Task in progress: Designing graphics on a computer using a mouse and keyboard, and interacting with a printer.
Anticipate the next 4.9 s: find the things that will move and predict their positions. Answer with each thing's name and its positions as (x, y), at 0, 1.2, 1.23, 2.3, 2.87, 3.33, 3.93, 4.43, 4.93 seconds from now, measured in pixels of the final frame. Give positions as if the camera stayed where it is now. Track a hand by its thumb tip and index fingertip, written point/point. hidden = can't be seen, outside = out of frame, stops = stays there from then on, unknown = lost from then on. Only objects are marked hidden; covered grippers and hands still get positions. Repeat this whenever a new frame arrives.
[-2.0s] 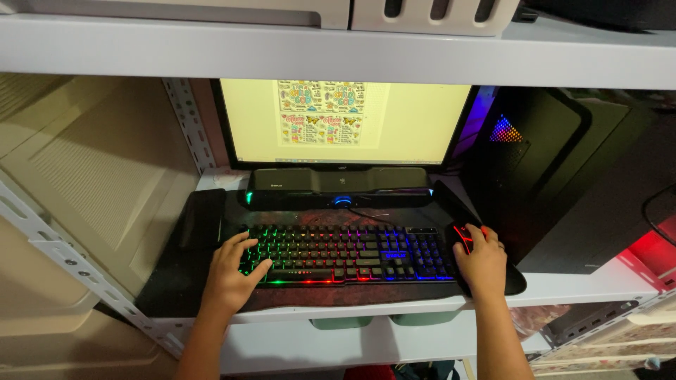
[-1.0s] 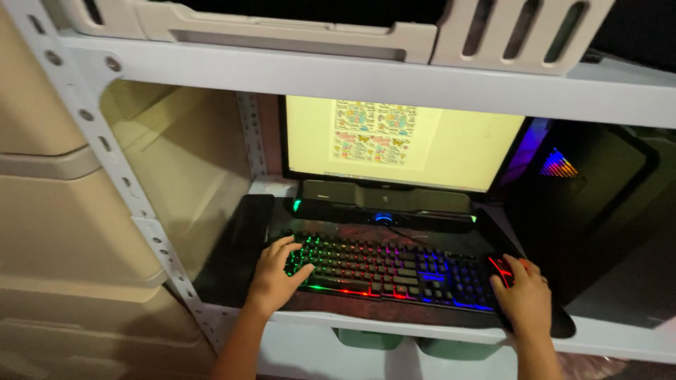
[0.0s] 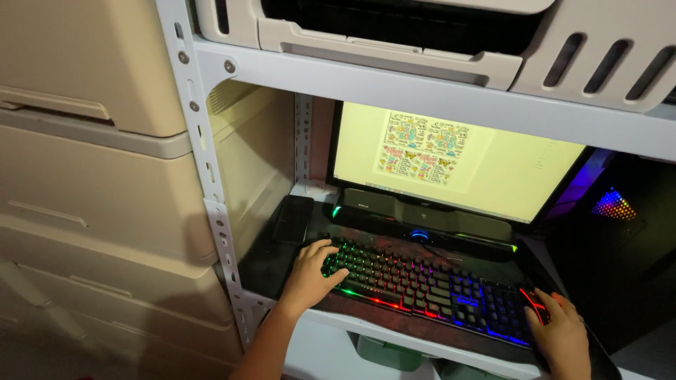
left hand: (344, 273)/(336, 252) (343, 273)/(335, 252) (343, 273)/(335, 252) (341, 273)/(334, 252) (341, 273)/(334, 251) (341, 273)/(334, 252) (341, 273)/(334, 252) (340, 273)/(334, 253) (338, 288)/(331, 264)

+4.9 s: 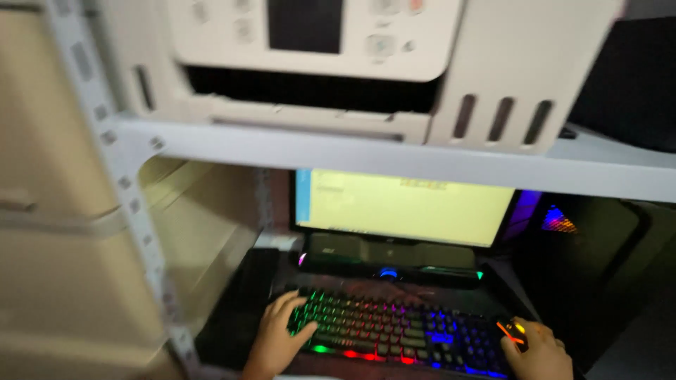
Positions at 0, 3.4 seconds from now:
right hand: (506, 343)/(519, 320) outside

